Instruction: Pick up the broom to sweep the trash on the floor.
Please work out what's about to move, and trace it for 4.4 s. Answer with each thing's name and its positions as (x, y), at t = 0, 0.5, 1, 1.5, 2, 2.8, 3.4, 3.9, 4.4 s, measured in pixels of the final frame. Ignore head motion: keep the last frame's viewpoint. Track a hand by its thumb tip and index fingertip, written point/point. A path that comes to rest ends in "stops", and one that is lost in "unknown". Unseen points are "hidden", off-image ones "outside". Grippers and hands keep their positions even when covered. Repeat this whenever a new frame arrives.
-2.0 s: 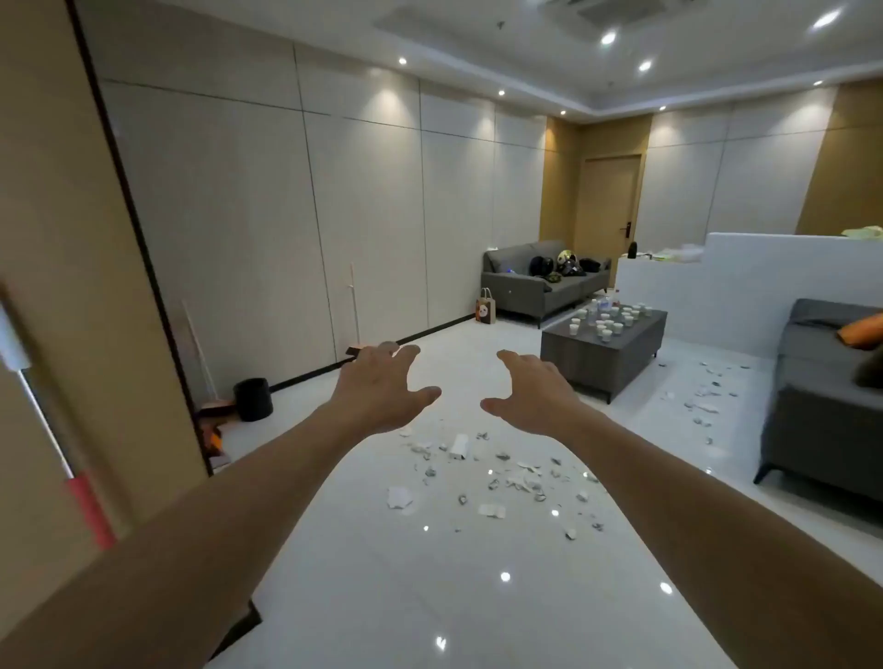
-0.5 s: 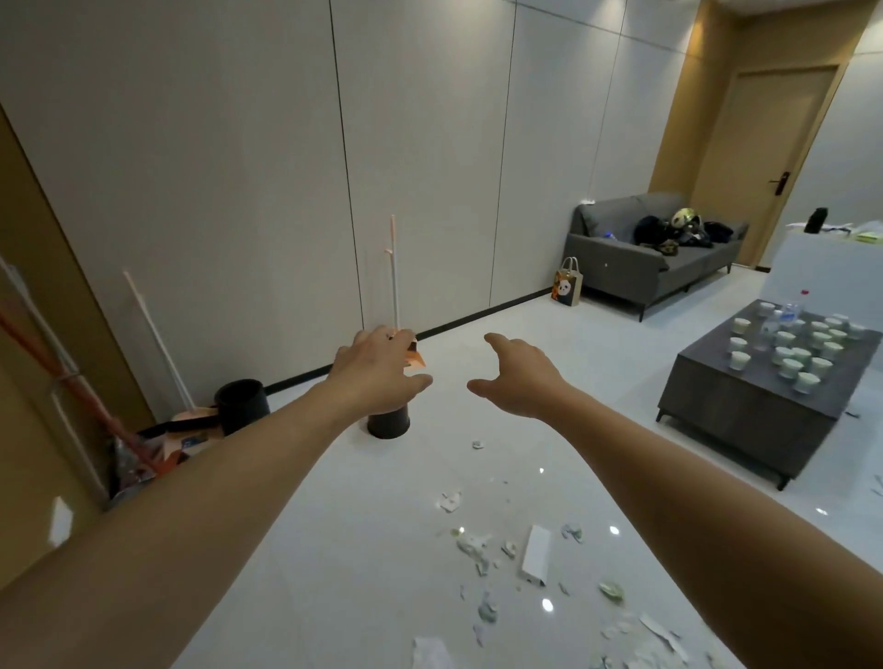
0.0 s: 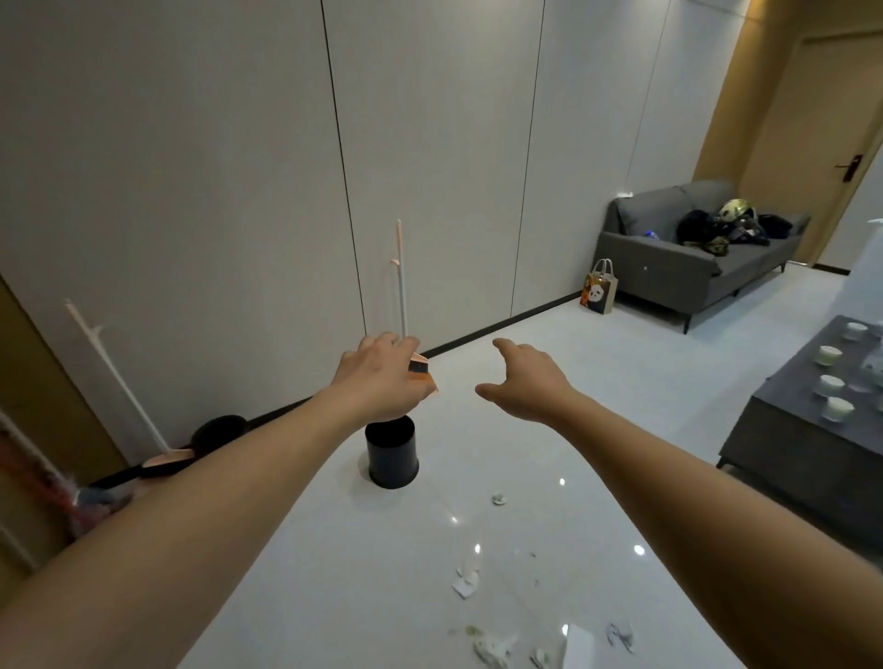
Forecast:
peach broom with white shaft: (403, 303) (403, 303) (403, 303) (403, 303) (403, 303) (402, 312) (408, 315) (434, 319) (468, 309)
left hand: (434, 378)/(415, 343) (410, 282)/(399, 264) (430, 266)/(425, 253) (423, 251)/(416, 244) (406, 247)/(401, 242) (400, 271)/(402, 268) (399, 271)/(405, 269) (397, 265)/(400, 265) (450, 259)/(455, 259)
right hand: (476, 384)/(497, 336) (433, 295)/(450, 274) (442, 273)/(454, 260) (438, 261)/(445, 256) (413, 263)/(419, 262) (399, 278)/(399, 278) (407, 283)/(407, 282) (424, 284)/(425, 283) (459, 277)/(459, 272)

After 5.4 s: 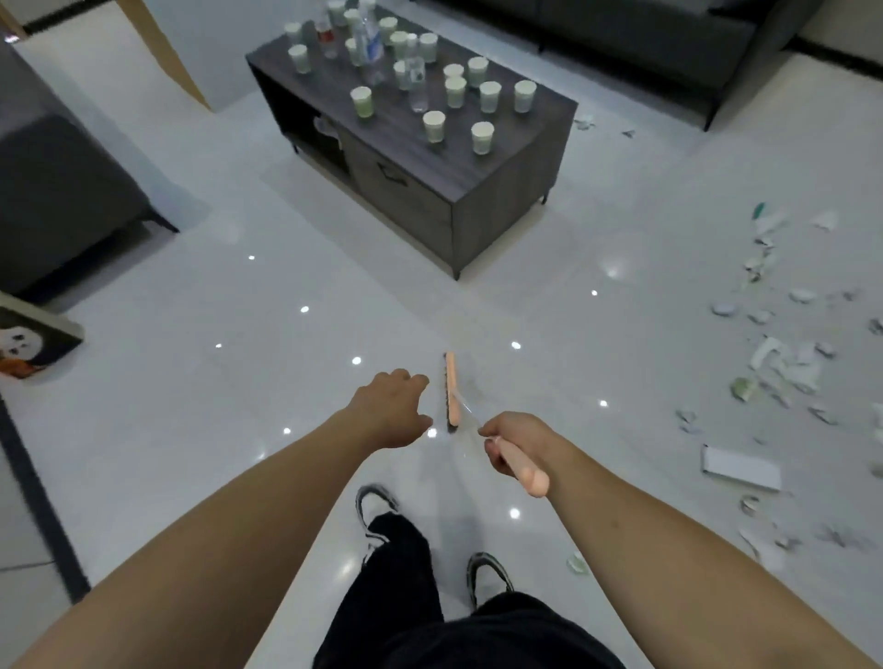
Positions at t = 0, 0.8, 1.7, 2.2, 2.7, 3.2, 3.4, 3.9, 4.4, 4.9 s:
peach broom with white shaft: (480, 428) (562, 473) (374, 586) (632, 467) (750, 492) (833, 614) (860, 554) outside outside outside
small crumpled white paper: hidden (722, 611) (722, 611) (722, 611) (722, 611) (722, 611) (726, 536) hidden hidden hidden
left hand: (429, 415)/(422, 380) (562, 413)/(593, 406) (470, 517)/(508, 537) (685, 382)/(710, 389) (786, 421)/(811, 428) outside outside outside outside outside
right hand: (486, 436)/(486, 437) (540, 457)/(542, 457) (377, 555)/(379, 562) (635, 421)/(639, 428) (752, 455)/(756, 460) (872, 587)/(870, 586) outside outside outside outside

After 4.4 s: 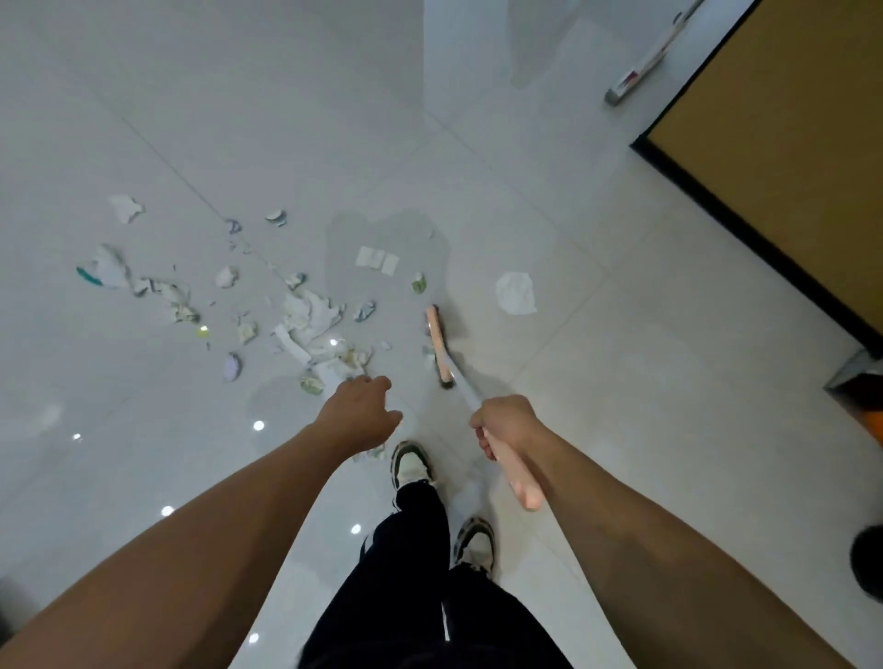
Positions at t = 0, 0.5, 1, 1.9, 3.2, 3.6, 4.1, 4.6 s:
peach broom with white shaft: (470, 396) (537, 311) (513, 261) (440, 171) (196, 26) outside outside outside
round white tissue: (516, 292) (516, 292) (440, 278) (364, 309) (364, 309) (364, 309) (364, 309) hidden
white and teal wrapper: (103, 269) (103, 269) (103, 269) (103, 269) (103, 269) (103, 269) (103, 269) (86, 282)
left hand: (398, 409)/(385, 382) (405, 337)/(391, 313) (458, 301)/(430, 291) (374, 200)/(351, 204) (170, 59)/(159, 92) (92, 0)/(80, 36) outside (28, 111)/(44, 153)
right hand: (478, 428)/(477, 428) (526, 338)/(527, 338) (520, 287)/(517, 285) (455, 189)/(452, 185) (221, 7)/(216, 12) outside outside outside

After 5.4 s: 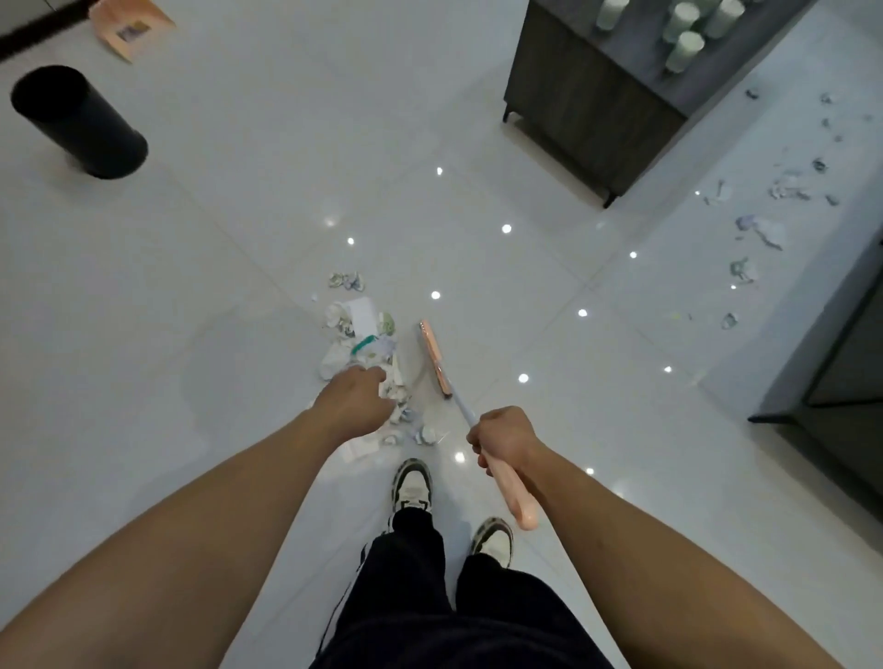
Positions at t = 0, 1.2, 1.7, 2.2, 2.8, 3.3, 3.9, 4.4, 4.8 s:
peach broom with white shaft: (468, 415) (867, 227) outside outside outside outside outside outside outside
left hand: (392, 399)/(382, 377) (812, 161)/(798, 144) outside outside outside outside outside outside outside
right hand: (477, 442)/(477, 437) (867, 248)/(854, 252) outside outside outside outside outside outside outside

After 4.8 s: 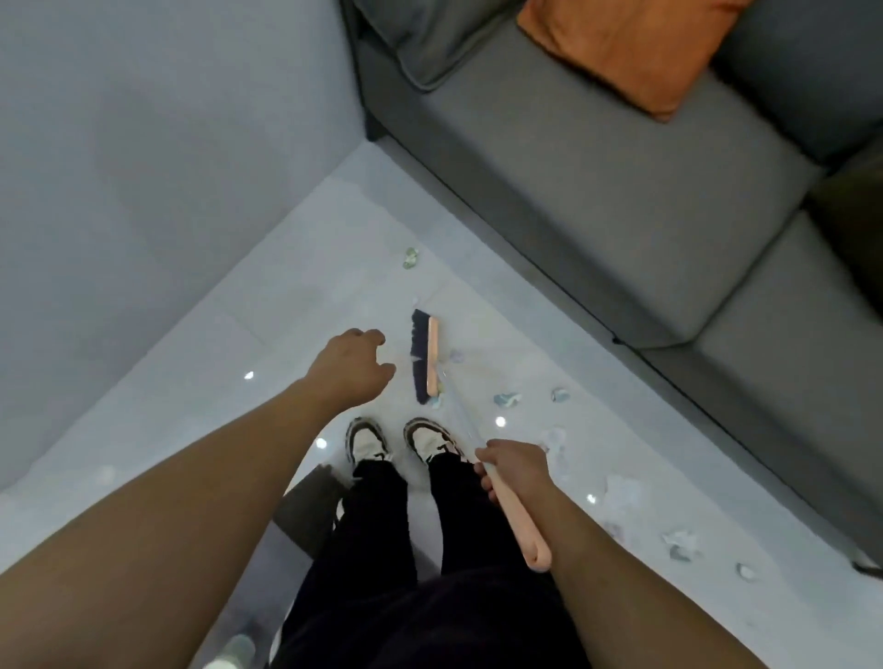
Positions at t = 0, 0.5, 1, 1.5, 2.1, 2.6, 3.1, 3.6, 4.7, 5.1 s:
peach broom with white shaft: (465, 414) (434, 398) (409, 346) (517, 518) (615, 533) (677, 579) (741, 518) (770, 571) outside (730, 602)
left hand: (390, 362)/(379, 334) (397, 344)/(403, 314) (324, 365)/(331, 337) (473, 419)/(491, 394) (584, 500)/(601, 473) (637, 483)/(652, 462) (738, 446)/(749, 446) (826, 491)/(823, 492) outside (880, 660)/(839, 667)
right hand: (472, 456)/(476, 458) (422, 439)/(428, 438) (407, 370)/(405, 372) (495, 555)/(496, 554) (589, 560)/(592, 559) (653, 593)/(657, 599) (717, 532)/(718, 534) (740, 584)/(749, 588) outside/(779, 660) (754, 585)/(740, 580)

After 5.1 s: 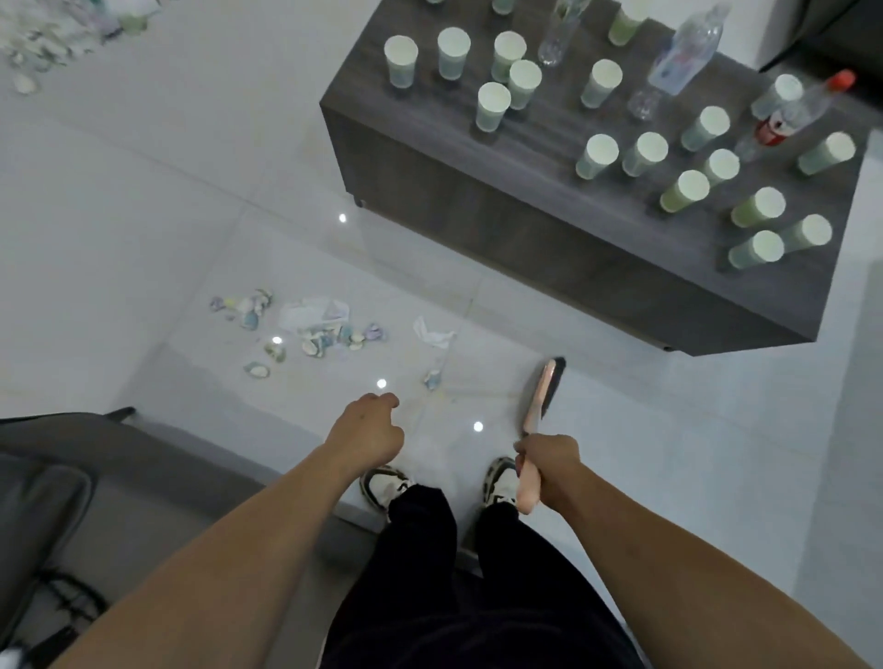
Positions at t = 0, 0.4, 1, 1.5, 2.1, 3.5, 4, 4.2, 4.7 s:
peach broom with white shaft: (534, 430) (368, 377) (262, 370) (146, 322) (160, 229) outside (107, 190) (47, 172) outside
large crumpled white tissue: (313, 313) (288, 313) (182, 317) hidden hidden hidden hidden hidden hidden
left hand: (388, 427)/(392, 396) (324, 431)/(327, 399) (204, 434)/(204, 403) (156, 399)/(138, 384) (145, 333)/(132, 327) outside outside outside outside
right hand: (520, 455)/(522, 451) (375, 410)/(374, 411) (276, 392)/(274, 387) (166, 335)/(161, 337) (181, 214)/(183, 211) (20, 239)/(22, 233) (76, 206)/(98, 209) (50, 180)/(48, 173) outside

